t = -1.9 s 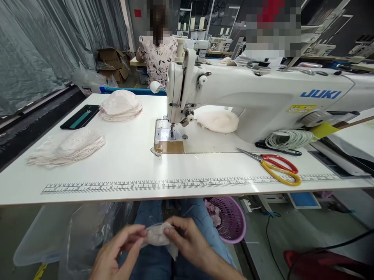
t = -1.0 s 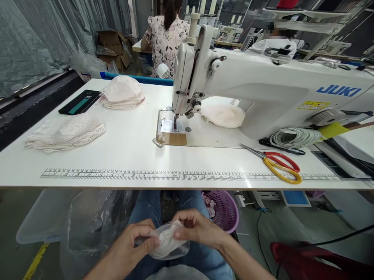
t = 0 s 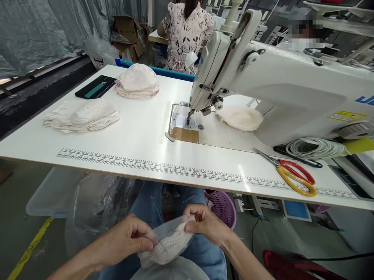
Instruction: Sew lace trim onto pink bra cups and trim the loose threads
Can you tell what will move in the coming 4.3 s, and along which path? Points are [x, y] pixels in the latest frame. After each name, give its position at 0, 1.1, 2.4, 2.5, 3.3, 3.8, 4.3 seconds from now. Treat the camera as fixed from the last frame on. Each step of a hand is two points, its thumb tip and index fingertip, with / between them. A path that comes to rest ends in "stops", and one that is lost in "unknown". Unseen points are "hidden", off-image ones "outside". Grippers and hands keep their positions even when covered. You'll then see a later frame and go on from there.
pale pink lace bra cup: [169, 241] [168, 241] [166, 249] [167, 249] [171, 250] [169, 245] [167, 247]
left hand: [152, 244]/[159, 252] [166, 243]/[154, 249] [169, 245]/[160, 246] [169, 248]/[161, 248] [171, 249]/[154, 241] [173, 245]/[170, 240] [160, 257]/[162, 257]
right hand: [184, 229]/[184, 225] [167, 243]/[170, 238] [172, 250]/[174, 242] [173, 249]/[175, 242] [176, 252]/[179, 243] [173, 253]/[177, 241] [178, 246]/[180, 238]

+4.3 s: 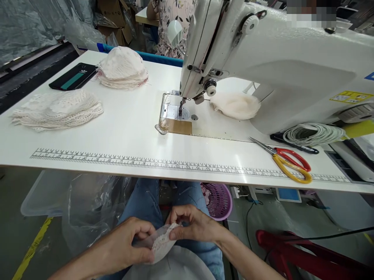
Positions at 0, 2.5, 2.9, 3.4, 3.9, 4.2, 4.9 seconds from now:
pale pink lace bra cup: [160, 243] hidden [181, 242] [175, 247] [172, 243] [172, 245] [172, 248]
red and yellow scissors: [285, 160] [310, 159] [302, 166] [220, 251] [212, 245] [208, 243] [208, 242]
right hand: [170, 243]/[173, 233] [306, 167]/[295, 162] [298, 175]/[293, 165] [218, 276]/[208, 232] [211, 271]/[205, 235] [211, 271]/[206, 240] [213, 260]/[206, 240]

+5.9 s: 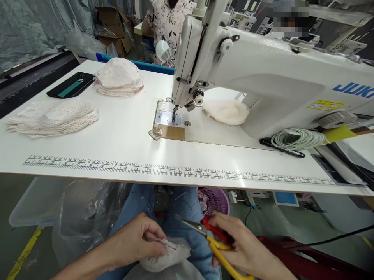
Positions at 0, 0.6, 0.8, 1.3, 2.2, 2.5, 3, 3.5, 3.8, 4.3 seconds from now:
pale pink lace bra cup: [165, 255] [158, 256] [161, 248] [159, 250] [161, 251] [161, 251] [161, 249] [148, 241] [139, 239] [132, 243]
red and yellow scissors: [213, 237] [237, 198] [224, 227] [208, 247] [199, 248] [198, 247] [221, 228] [242, 158] stops
left hand: [167, 252]/[167, 253] [164, 253]/[164, 255] [163, 252]/[162, 254] [161, 257]/[163, 254] [165, 250]/[165, 257] [165, 250]/[165, 256] [163, 247]/[164, 244] [151, 237]/[150, 238] [142, 234]/[143, 240] [126, 243]/[127, 238]
right hand: [207, 261]/[208, 235] [233, 209]/[232, 198] [225, 233]/[219, 213] [215, 255]/[208, 235] [203, 258]/[199, 242] [200, 263]/[201, 246] [213, 237]/[214, 222] [241, 164]/[237, 161] [140, 263]/[146, 230] [135, 240]/[145, 234]

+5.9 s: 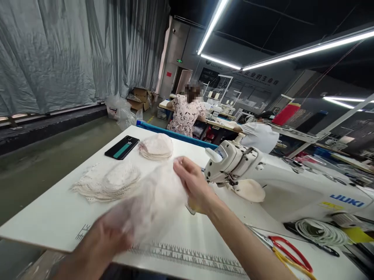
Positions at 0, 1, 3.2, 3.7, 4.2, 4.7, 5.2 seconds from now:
sheer mesh lining piece: hidden hidden hidden hidden [243, 192] [311, 234] outside
left hand: [141, 225]/[149, 198] [126, 176]/[129, 176] unknown
right hand: [175, 170]/[176, 177] [141, 173]/[138, 175] [269, 240]/[269, 247] [295, 237]/[291, 232] [247, 188]/[244, 187] [317, 221]/[320, 234] [270, 258]/[272, 244]

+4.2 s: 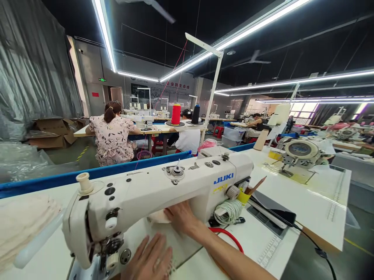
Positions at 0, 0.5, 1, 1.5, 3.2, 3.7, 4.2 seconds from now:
sheer mesh lining piece: [164, 215] [194, 272] outside hidden hidden hidden hidden
sheer mesh lining piece: hidden hidden hidden hidden [160, 215] [159, 216] outside
left hand: [163, 258]/[172, 243] [171, 218]/[179, 216] outside unknown
right hand: [166, 208]/[164, 207] [197, 241]/[203, 258] outside unknown

